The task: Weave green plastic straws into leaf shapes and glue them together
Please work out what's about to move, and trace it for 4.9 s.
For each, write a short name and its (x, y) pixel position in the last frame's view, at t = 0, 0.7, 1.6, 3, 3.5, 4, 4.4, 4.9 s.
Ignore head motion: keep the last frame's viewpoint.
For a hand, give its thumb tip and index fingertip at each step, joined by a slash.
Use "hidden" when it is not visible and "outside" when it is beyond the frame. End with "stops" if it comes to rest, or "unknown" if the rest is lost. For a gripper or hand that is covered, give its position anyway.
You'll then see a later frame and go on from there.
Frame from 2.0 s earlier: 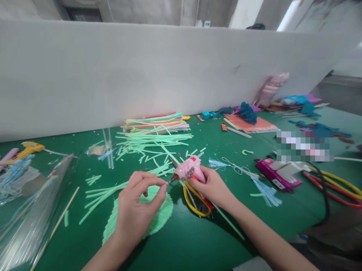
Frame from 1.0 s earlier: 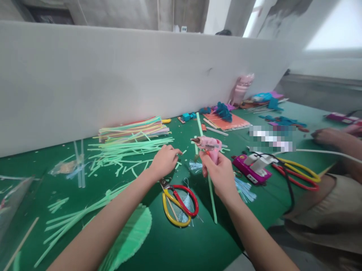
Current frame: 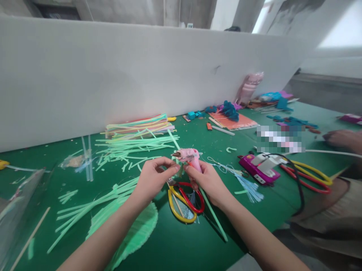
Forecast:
pink hot glue gun: (190, 157) (198, 150) (206, 145) (202, 147) (225, 148) (219, 138) (202, 148) (204, 153)
long green pipe cleaner: (199, 187) (207, 183) (207, 179) (204, 173) (152, 183) (178, 192) (159, 207) (149, 211)
left hand: (179, 167)/(177, 170) (180, 157)/(176, 163) (165, 143)/(165, 146) (175, 137)/(172, 141) (162, 137)/(162, 140) (167, 150)/(169, 152) (148, 168)/(152, 175) (139, 175)/(141, 178)
right hand: (183, 166)/(190, 173) (192, 157)/(193, 165) (199, 153)/(196, 161) (198, 157)/(198, 164) (217, 147)/(215, 153) (201, 151)/(203, 153) (203, 155)/(205, 158) (149, 187)/(148, 185)

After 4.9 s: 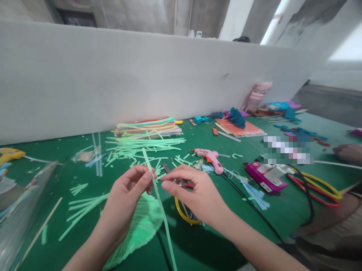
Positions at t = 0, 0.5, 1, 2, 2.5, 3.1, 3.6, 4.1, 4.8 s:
pink hot glue gun: (210, 157) (210, 157) (210, 157) (210, 157) (210, 157) (210, 157) (209, 155) (217, 151) (178, 184)
long green pipe cleaner: (161, 206) (172, 206) (159, 206) hidden hidden hidden hidden hidden hidden
left hand: (152, 171)/(153, 175) (151, 171)/(152, 175) (144, 167)/(146, 170) (141, 145)/(142, 141) unknown
right hand: (162, 184)/(160, 182) (159, 183)/(160, 189) (174, 168)/(173, 188) (173, 187)/(168, 191) (170, 162)/(171, 154) (174, 156)/(173, 157) (206, 157)/(222, 156) (209, 154)/(222, 154) (176, 183)/(175, 177)

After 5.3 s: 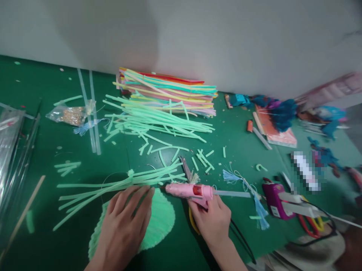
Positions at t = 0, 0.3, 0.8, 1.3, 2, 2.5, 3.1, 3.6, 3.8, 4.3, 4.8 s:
right hand: (193, 193)/(197, 191) (191, 193)/(196, 190) (190, 193)/(196, 192) (190, 193)/(196, 191) (191, 194)/(196, 192) (190, 193)/(196, 193) (190, 194)/(196, 191) (190, 193)/(196, 191) (189, 194)/(196, 193) (190, 194)/(195, 192) (197, 196)/(203, 196)

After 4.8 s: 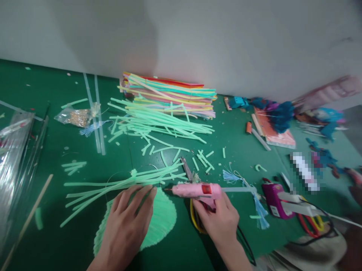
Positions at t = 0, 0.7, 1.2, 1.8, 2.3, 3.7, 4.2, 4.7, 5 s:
pink hot glue gun: (199, 192) (236, 160) (239, 166) stops
green woven leaf with loose stems on a wire frame: (140, 222) (140, 222) (140, 222) (140, 222) (140, 222) (132, 230) (146, 228) (149, 229) (149, 225)
left hand: (149, 200)/(157, 189) (126, 212)/(116, 196) (154, 218)/(152, 195) (159, 210)/(151, 188) (157, 208)/(153, 186) (106, 216)/(86, 195) (114, 205)/(97, 191) (113, 203)/(95, 192) (112, 203)/(87, 194)
right hand: (198, 194)/(204, 195) (221, 172)/(221, 168) (166, 186)/(165, 186) (166, 182)/(164, 184) (169, 185)/(166, 187) (168, 207)/(167, 194) (178, 195)/(171, 189) (176, 193)/(172, 193) (177, 189)/(174, 190)

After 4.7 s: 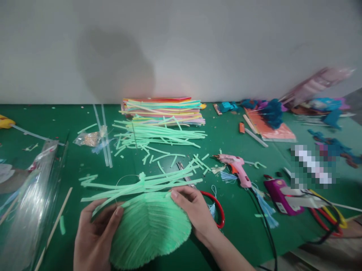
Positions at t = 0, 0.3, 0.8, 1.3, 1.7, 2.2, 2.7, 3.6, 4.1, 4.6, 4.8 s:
green woven leaf with loose stems on a wire frame: (150, 226) (150, 222) (151, 218) (147, 215) (147, 215) (148, 216) (146, 215) (149, 211) (150, 214) stops
left hand: (120, 205)/(106, 199) (119, 205)/(99, 201) (130, 206)/(110, 196) (136, 207)/(104, 192) (136, 209)/(106, 196) (137, 208)/(106, 196) (137, 205)/(105, 192) (130, 204)/(108, 193) (133, 205)/(110, 193) (131, 202)/(109, 191) (132, 204)/(106, 193)
right hand: (171, 192)/(169, 194) (171, 188)/(171, 191) (172, 187)/(171, 190) (168, 190)/(164, 185) (170, 190)/(165, 185) (170, 187)/(168, 189) (170, 184)/(164, 187) (192, 180)/(191, 177) (174, 181)/(173, 186) (173, 182)/(171, 184) (171, 185)/(173, 187)

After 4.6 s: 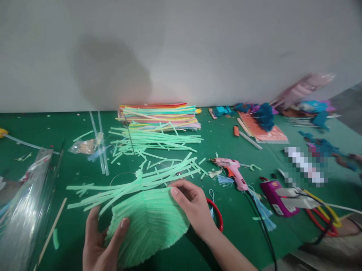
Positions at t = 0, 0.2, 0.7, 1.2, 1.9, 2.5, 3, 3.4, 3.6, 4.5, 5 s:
green woven leaf with loose stems on a wire frame: (148, 222) (149, 223) (142, 205) (141, 211) (139, 209) (138, 209) (138, 210) (137, 211) (137, 211) (132, 210) (82, 207)
left hand: (128, 212)/(106, 200) (130, 213)/(102, 202) (126, 210)/(122, 202) (130, 215)/(121, 207) (122, 210)/(118, 206) (124, 215)/(117, 206) (123, 213)/(116, 205) (123, 212)/(117, 206) (122, 212)/(116, 206) (112, 213)/(115, 205) (71, 177)/(89, 184)
right hand: (170, 189)/(169, 191) (168, 192)/(170, 194) (163, 189)/(164, 180) (165, 185)/(160, 182) (164, 189)/(161, 185) (162, 189)/(159, 181) (163, 192)/(162, 187) (162, 190)/(161, 186) (161, 190)/(161, 187) (164, 189)/(163, 190) (193, 177)/(187, 172)

